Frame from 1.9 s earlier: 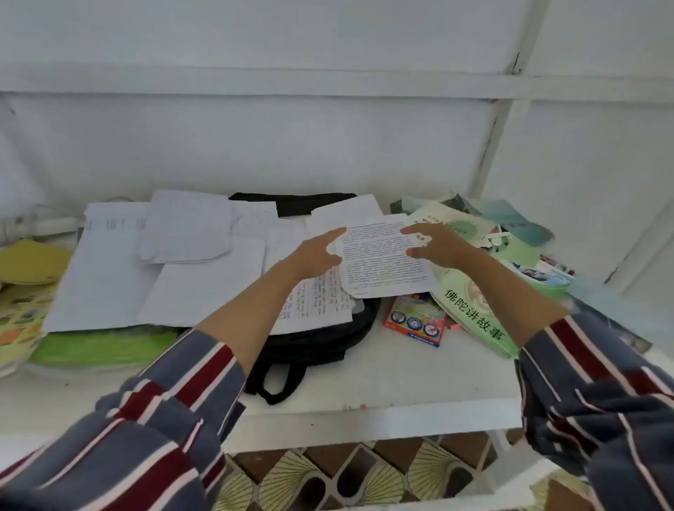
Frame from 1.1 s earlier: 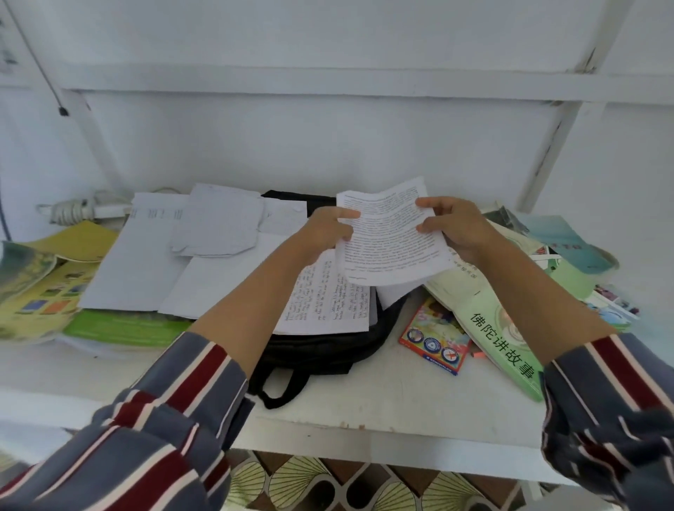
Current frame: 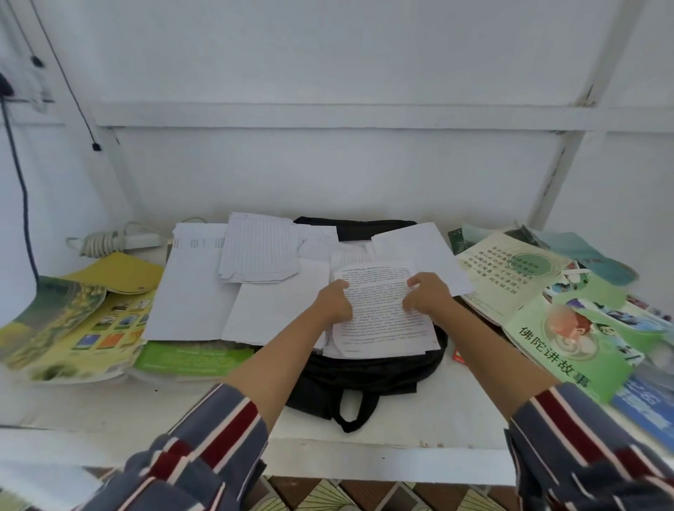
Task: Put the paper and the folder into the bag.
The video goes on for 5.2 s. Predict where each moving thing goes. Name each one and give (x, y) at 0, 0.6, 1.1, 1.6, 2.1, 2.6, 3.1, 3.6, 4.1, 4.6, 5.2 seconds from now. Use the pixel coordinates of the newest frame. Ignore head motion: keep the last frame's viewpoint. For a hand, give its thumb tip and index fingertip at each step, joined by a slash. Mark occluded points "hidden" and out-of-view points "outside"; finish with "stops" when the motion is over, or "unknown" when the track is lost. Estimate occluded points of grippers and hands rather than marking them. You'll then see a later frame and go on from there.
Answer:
stack of white printed papers: (380, 309) (408, 267) (426, 263) (429, 261) (404, 233) (385, 293) (391, 291) (394, 275) (280, 238) (264, 242) (279, 252)
left hand: (350, 312)/(348, 286) (378, 283)/(348, 245) (402, 270)/(396, 246) (407, 275)/(397, 253) (379, 252)/(361, 223) (371, 297)/(351, 277) (374, 287)/(347, 275) (376, 265)/(375, 239) (260, 235)/(258, 212) (243, 246)/(246, 226) (252, 249)/(256, 223)
right hand: (409, 304)/(410, 287) (428, 260)/(420, 234) (445, 253)/(436, 237) (443, 253)/(438, 234) (422, 227)/(420, 201) (403, 283)/(403, 265) (405, 282)/(406, 264) (411, 268)/(409, 245) (304, 238)/(297, 214) (287, 246)/(278, 226) (303, 249)/(300, 222)

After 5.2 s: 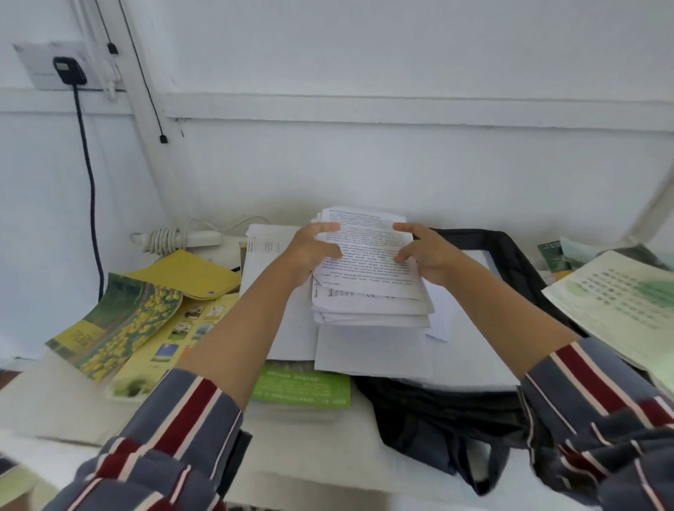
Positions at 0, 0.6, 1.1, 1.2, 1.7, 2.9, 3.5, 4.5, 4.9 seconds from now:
stack of white printed papers: (368, 263) (381, 319) (410, 271) (418, 268) (432, 294) (435, 269) (303, 294) (302, 292) (304, 279)
left hand: (342, 259)/(342, 229) (359, 316)/(355, 288) (385, 269)/(380, 242) (392, 266)/(391, 241) (411, 270)/(406, 254) (406, 264)/(404, 236) (272, 291)/(272, 272) (269, 274)/(259, 260) (262, 251)/(266, 243)
right hand: (397, 261)/(390, 230) (414, 319)/(405, 292) (443, 277)/(437, 251) (450, 276)/(445, 250) (451, 287)/(453, 264) (458, 264)/(457, 234) (322, 285)/(322, 264) (319, 274)/(329, 250) (322, 264)/(332, 241)

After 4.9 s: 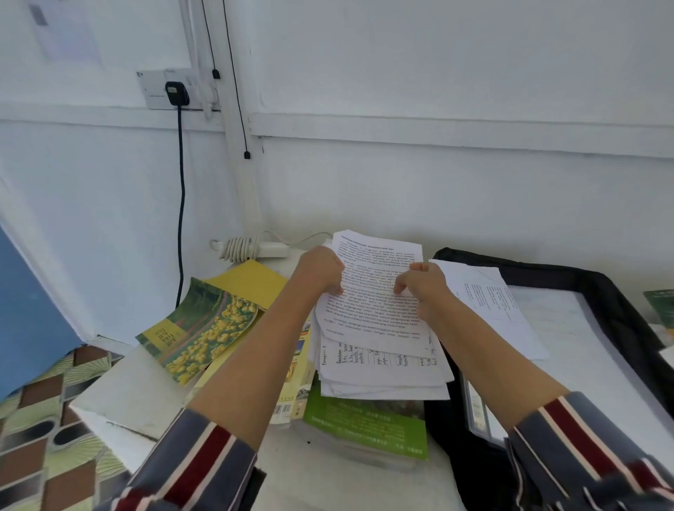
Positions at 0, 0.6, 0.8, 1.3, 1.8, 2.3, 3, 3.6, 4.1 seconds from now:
stack of white printed papers: (376, 306) (381, 313) (383, 316) (415, 280) (496, 315) (493, 323) (578, 245) (595, 246) (589, 270)
left hand: (338, 274)/(341, 265) (353, 307)/(328, 264) (354, 308)/(334, 278) (387, 267)/(385, 241) (458, 300)/(443, 284) (455, 306)/(437, 287) (529, 247)/(553, 224) (537, 265)/(560, 229) (527, 294)/(559, 264)
right hand: (397, 292)/(406, 268) (397, 301)/(400, 289) (395, 306)/(402, 291) (430, 267)/(431, 255) (516, 304)/(510, 292) (506, 307)/(506, 294) (601, 252)/(645, 207) (612, 275)/(639, 238) (607, 297)/(626, 269)

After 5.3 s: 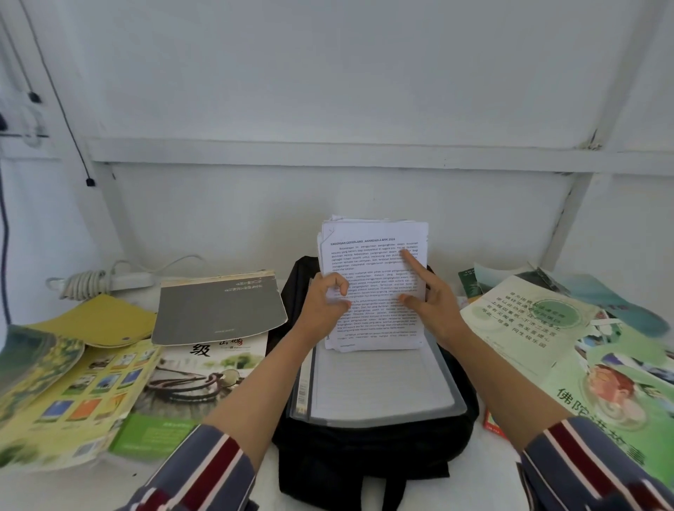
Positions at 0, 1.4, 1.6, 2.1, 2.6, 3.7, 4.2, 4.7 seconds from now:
stack of white printed papers: (374, 283) (509, 291) (505, 286) (440, 270) (338, 303) (330, 335) (330, 336) (334, 328)
translucent plastic folder: (374, 358) (374, 358) (381, 349) (348, 342) (287, 349) (260, 356) (256, 358) (244, 362)
left hand: (350, 307)/(346, 297) (447, 354)/(420, 318) (416, 320)/(425, 302) (245, 254)/(257, 254) (139, 318)/(166, 309) (266, 338)/(264, 291) (262, 338)/(261, 290) (255, 326)/(253, 328)
right hand: (396, 299)/(400, 254) (527, 287)/(530, 251) (527, 282)/(529, 249) (460, 266)/(458, 233) (351, 295)/(352, 268) (342, 333)/(341, 301) (343, 331)/(342, 300) (347, 320)/(342, 291)

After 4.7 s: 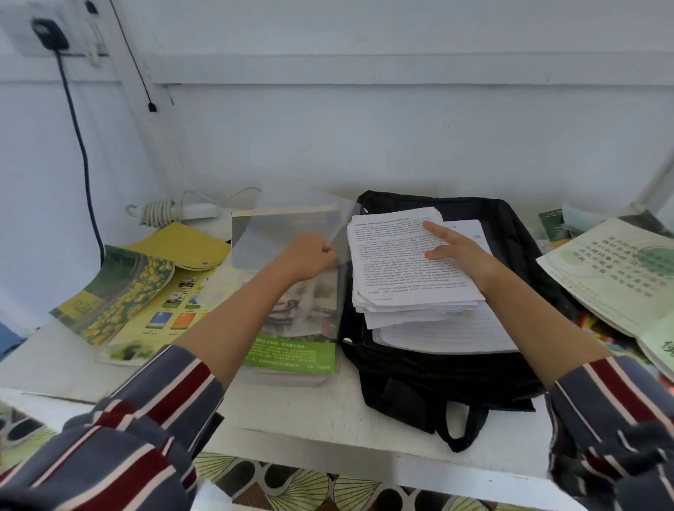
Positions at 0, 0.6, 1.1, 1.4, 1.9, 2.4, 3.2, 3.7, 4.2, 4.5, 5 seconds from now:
stack of white printed papers: (409, 263) (371, 255) (353, 252) (338, 256) (332, 255) (314, 253) (288, 247) (291, 248) (285, 248) (287, 248) (291, 241)
translucent plastic folder: (353, 284) (353, 276) (353, 276) (353, 276) (353, 276) (353, 276) (353, 276) (353, 276) (337, 271) (331, 271) (330, 274)
left hand: (329, 256)/(327, 258) (346, 265)/(333, 246) (349, 262)/(329, 233) (350, 267)/(334, 231) (349, 263)/(335, 228) (348, 262)/(334, 225) (342, 266)/(336, 226) (304, 228)/(297, 215) (260, 245)/(230, 239) (258, 251)/(237, 243) (263, 238)/(244, 231)
right hand: (425, 256)/(418, 226) (390, 249)/(391, 219) (389, 248)/(388, 223) (370, 264)/(376, 231) (372, 267)/(365, 242) (367, 268)/(356, 244) (348, 254)/(341, 236) (347, 255)/(340, 237) (339, 257)/(344, 225) (342, 253)/(349, 224) (340, 259)/(347, 230)

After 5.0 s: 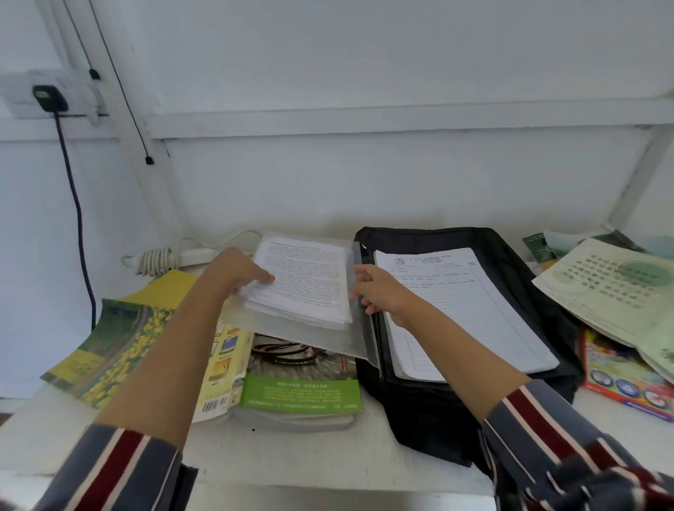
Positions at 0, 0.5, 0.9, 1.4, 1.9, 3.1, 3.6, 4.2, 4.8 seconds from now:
stack of white printed papers: (301, 280) (388, 253) (491, 293) (473, 302) (477, 303) outside outside outside (673, 299)
translucent plastic folder: (374, 311) (440, 305) (500, 306) (482, 312) (484, 313) outside outside outside (666, 312)
left hand: (275, 280)/(253, 274) (390, 234)/(366, 177) (535, 248)/(490, 229) (408, 301)/(380, 279) (413, 301)/(387, 247) (609, 271)/(571, 233) (601, 295)/(570, 260) (594, 293)/(566, 270) (576, 293)/(557, 265)
right hand: (352, 295)/(354, 266) (414, 213)/(405, 216) (513, 231)/(494, 254) (493, 298)/(495, 289) (490, 298)/(494, 271) outside outside outside (627, 282)/(618, 249)

